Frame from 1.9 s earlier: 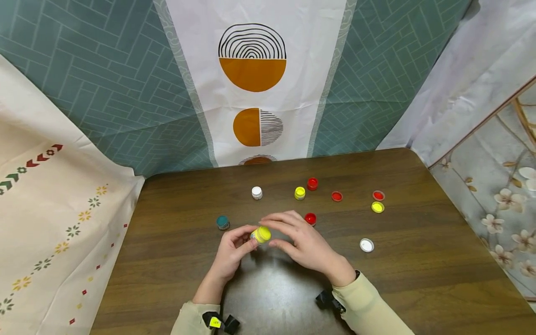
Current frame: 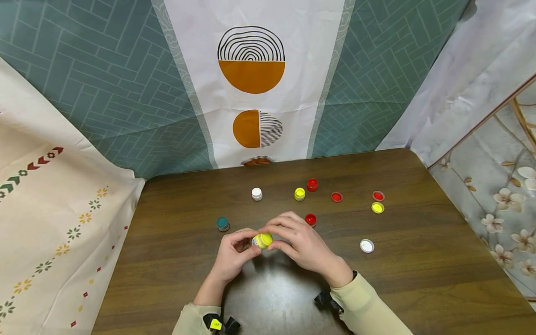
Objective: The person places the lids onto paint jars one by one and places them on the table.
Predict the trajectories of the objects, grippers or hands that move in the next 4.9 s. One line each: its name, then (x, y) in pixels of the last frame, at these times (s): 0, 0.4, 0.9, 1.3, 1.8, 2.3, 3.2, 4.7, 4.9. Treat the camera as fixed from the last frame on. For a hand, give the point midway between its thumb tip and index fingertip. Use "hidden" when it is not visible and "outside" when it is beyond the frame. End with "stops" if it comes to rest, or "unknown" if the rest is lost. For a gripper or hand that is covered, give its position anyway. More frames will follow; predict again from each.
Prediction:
yellow paint jar: (260, 242) (258, 242) (259, 241) (258, 239) (231, 219) (224, 215) (233, 221) (237, 225) hidden
clear lid with yellow paint: (265, 240) (264, 239) (265, 238) (264, 236) (230, 217) (221, 214) (233, 220) hidden hidden
left hand: (260, 243) (259, 244) (260, 244) (258, 241) (231, 220) (224, 215) (234, 220) (252, 193) (254, 194)
right hand: (261, 241) (260, 240) (261, 239) (260, 237) (274, 222) (286, 219) (287, 223) (292, 223) (292, 224)

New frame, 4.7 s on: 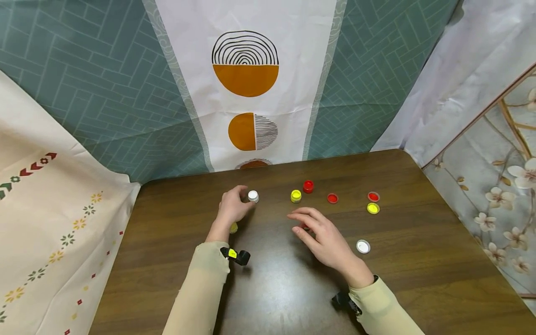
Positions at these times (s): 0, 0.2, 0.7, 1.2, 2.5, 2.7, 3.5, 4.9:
white paint jar: (253, 196) (253, 196) (252, 196) (255, 198) (256, 211) (255, 211) (258, 214) (279, 225)
clear lid with white paint: (363, 247) (363, 247) (363, 247) (363, 247) (363, 246) (364, 245) hidden (291, 223)
left hand: (248, 195) (251, 196) (251, 197) (254, 199) (255, 215) (255, 215) (256, 216) (275, 228)
right hand: (288, 225) (288, 226) (289, 225) (303, 222) (354, 244) (355, 248) (354, 234) (287, 224)

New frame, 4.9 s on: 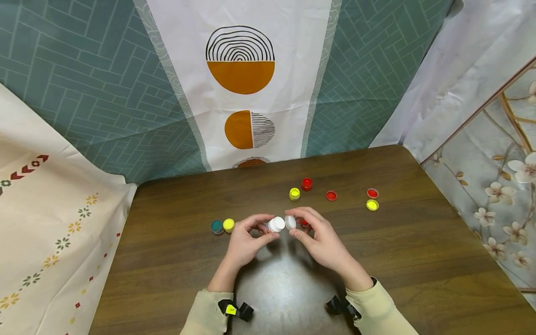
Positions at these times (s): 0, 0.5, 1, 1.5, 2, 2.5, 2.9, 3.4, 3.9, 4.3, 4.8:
right hand: (285, 223) (279, 228) (280, 230) (280, 232) (284, 228) (281, 228) (280, 230) (282, 235) (292, 233) (283, 230) (283, 235)

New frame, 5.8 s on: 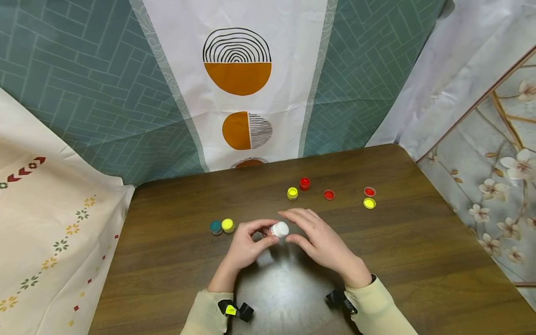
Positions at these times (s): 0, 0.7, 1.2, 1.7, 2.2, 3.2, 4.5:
white paint jar: (278, 230) (278, 230) (277, 231) (275, 227) (277, 228) (239, 213) (239, 224)
clear lid with white paint: (282, 229) (282, 229) (282, 229) (281, 225) (282, 226) (237, 211) (239, 222)
left hand: (276, 233) (277, 234) (276, 235) (275, 230) (276, 229) (240, 214) (241, 225)
right hand: (280, 228) (278, 233) (278, 232) (277, 228) (277, 228) (297, 222) (305, 230)

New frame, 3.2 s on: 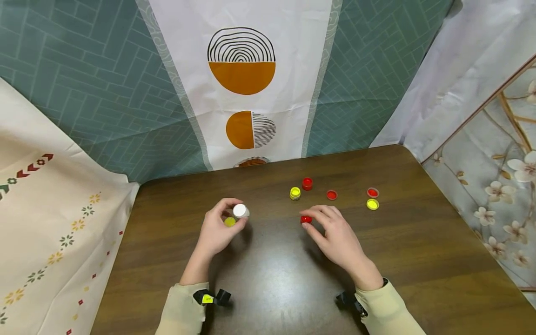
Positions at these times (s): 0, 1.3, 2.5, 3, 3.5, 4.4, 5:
white paint jar: (241, 212) (242, 223) stops
clear lid with white paint: (240, 210) (242, 221) stops
yellow paint jar: (295, 194) (295, 194) (295, 194) (295, 194) (295, 193) (291, 194) (273, 205)
left hand: (242, 213) (243, 224) (284, 204) (294, 195) (293, 195) (289, 194) (271, 206)
right hand: (299, 222) (308, 229) (341, 218) (347, 216) (346, 218) (344, 222) (371, 207)

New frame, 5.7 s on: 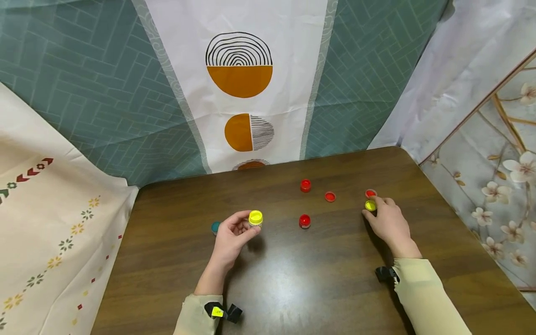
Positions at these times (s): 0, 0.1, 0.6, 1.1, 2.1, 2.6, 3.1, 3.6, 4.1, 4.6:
yellow paint jar: (255, 220) (255, 219) (255, 219) (261, 222) (268, 226) (275, 232) stops
clear lid with yellow paint: (370, 206) (370, 206) (372, 209) (348, 207) (321, 222) (288, 229) stops
left hand: (254, 223) (254, 222) (254, 222) (260, 224) (266, 228) (274, 234) stops
right hand: (365, 205) (365, 205) (367, 204) (344, 206) (317, 222) (284, 231) (280, 233) stops

